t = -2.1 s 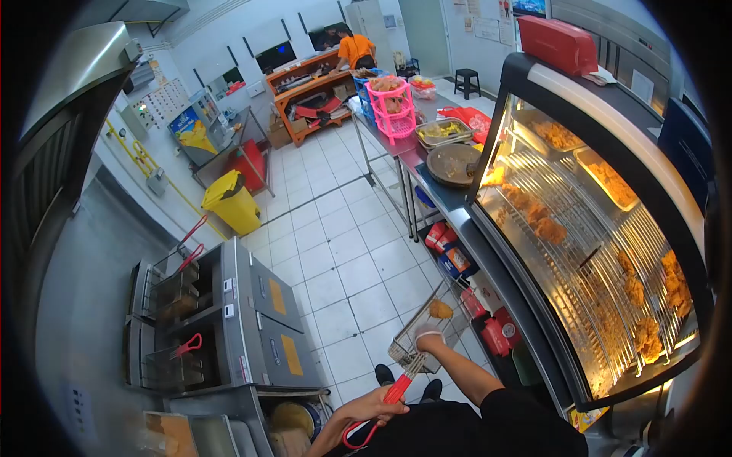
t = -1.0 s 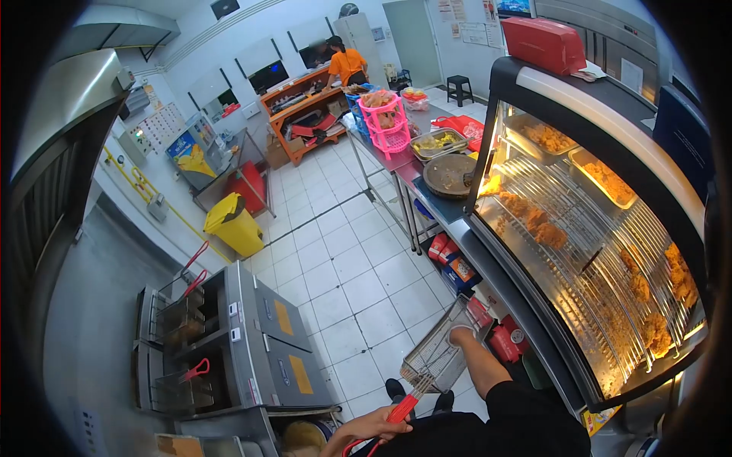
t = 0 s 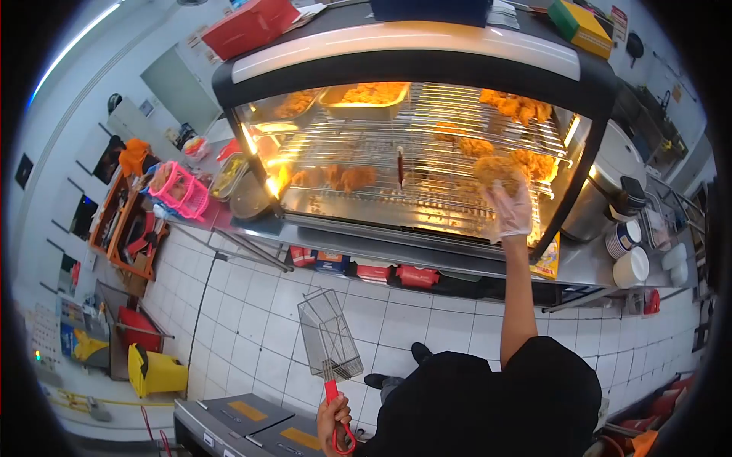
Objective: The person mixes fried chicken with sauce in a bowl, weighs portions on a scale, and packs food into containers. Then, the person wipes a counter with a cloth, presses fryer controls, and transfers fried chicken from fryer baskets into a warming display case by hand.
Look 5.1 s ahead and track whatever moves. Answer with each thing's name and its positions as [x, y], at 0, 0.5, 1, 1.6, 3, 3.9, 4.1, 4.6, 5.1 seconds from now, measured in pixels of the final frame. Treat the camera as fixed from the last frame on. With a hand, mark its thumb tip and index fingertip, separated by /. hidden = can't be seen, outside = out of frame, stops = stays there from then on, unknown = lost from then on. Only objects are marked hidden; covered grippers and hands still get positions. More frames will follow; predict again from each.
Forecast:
wire fryer basket with red handle: [328, 337] [312, 344] [288, 356] [172, 428] outside outside stops
left hand: [340, 396]/[339, 398] [339, 395]/[340, 397] [319, 405]/[320, 408] outside outside outside outside outside/[153, 456] [124, 446]/[126, 444]
right hand: [499, 184]/[508, 167] [488, 167]/[493, 149] [465, 187]/[470, 181] [358, 323]/[358, 321] [255, 340]/[258, 339] [243, 357]/[247, 355] [253, 349]/[256, 347] [263, 350]/[263, 350] [262, 348]/[266, 343]

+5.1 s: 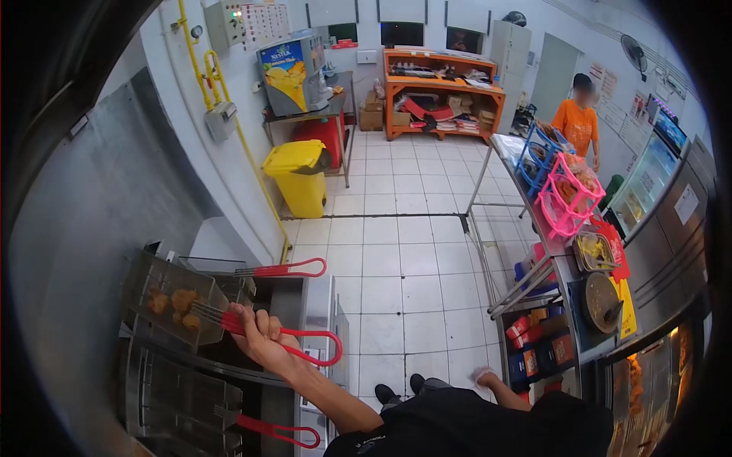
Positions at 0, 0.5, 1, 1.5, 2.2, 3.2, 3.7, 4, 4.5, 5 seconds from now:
wire fryer basket with red handle: [177, 303] [213, 235] [462, 332] [518, 441] outside outside outside outside outside outside
fried chicken piece: [190, 319] [240, 272] [484, 390] [493, 449] hidden hidden hidden hidden hidden hidden
fried chicken piece: [183, 299] [224, 231] [467, 336] [504, 424] outside outside outside outside hidden hidden
fried chicken piece: [158, 302] [188, 202] [439, 268] [517, 408] [508, 443] [510, 443] [527, 442] [529, 444] [519, 448] [531, 448]
left hand: [236, 308]/[244, 308] [365, 414]/[346, 378] outside outside outside outside unknown
right hand: [469, 378]/[471, 377] [491, 290]/[486, 278] [578, 401]/[574, 383] outside/[513, 450] unknown

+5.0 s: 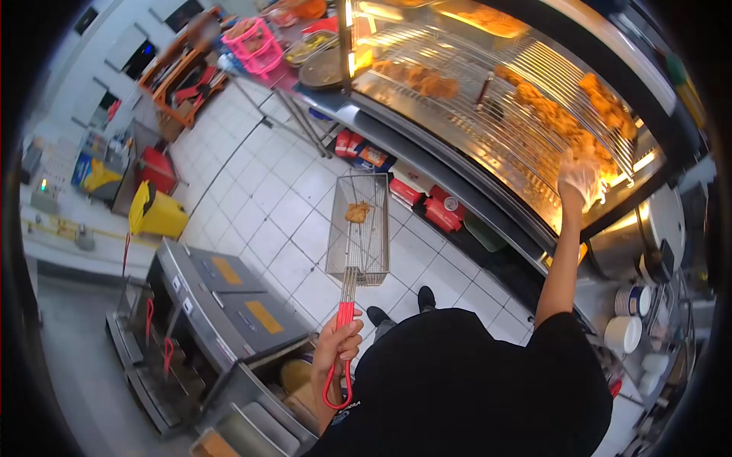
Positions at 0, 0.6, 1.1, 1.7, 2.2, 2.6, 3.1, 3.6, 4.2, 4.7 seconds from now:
wire fryer basket with red handle: [358, 231] [366, 240] [379, 242] [356, 242] [315, 248] [285, 251] [240, 228] [142, 230] [101, 281] [100, 299]
fried chicken piece: [357, 213] [450, 171] [517, 144] [542, 109] hidden hidden hidden hidden hidden hidden
sliding glass display door: [420, 63] [420, 63] [420, 63] [420, 63] [425, 62] [498, 107] [529, 111] hidden hidden hidden
left hand: [353, 322]/[358, 313] [335, 363]/[339, 349] [348, 328]/[355, 321] [340, 321]/[348, 315] [301, 314]/[307, 310] [274, 314]/[280, 310] [238, 278]/[241, 274] [170, 255]/[173, 255] [119, 264]/[120, 267] [110, 281]/[110, 284]
right hand: [571, 144]/[590, 151] [360, 216]/[363, 214] [507, 151]/[514, 134] [539, 128]/[542, 105] [484, 102]/[487, 100] [548, 170]/[552, 172] [500, 193]/[509, 193] [268, 207]/[273, 203] [272, 183]/[272, 187] [203, 208]/[205, 206]

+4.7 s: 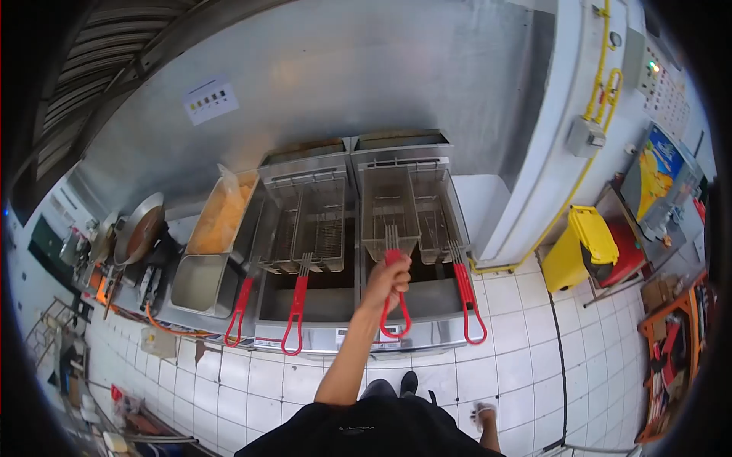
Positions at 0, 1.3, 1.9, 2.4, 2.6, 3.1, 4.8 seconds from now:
left hand: [407, 261]/[403, 260] [233, 449]/[234, 449] outside outside outside outside/[143, 456] [91, 360]/[93, 363]
right hand: [475, 403]/[473, 408] [239, 451]/[235, 449] outside [156, 426]/[158, 426] [155, 388]/[158, 385] [135, 378]/[137, 376] [94, 322]/[96, 323]

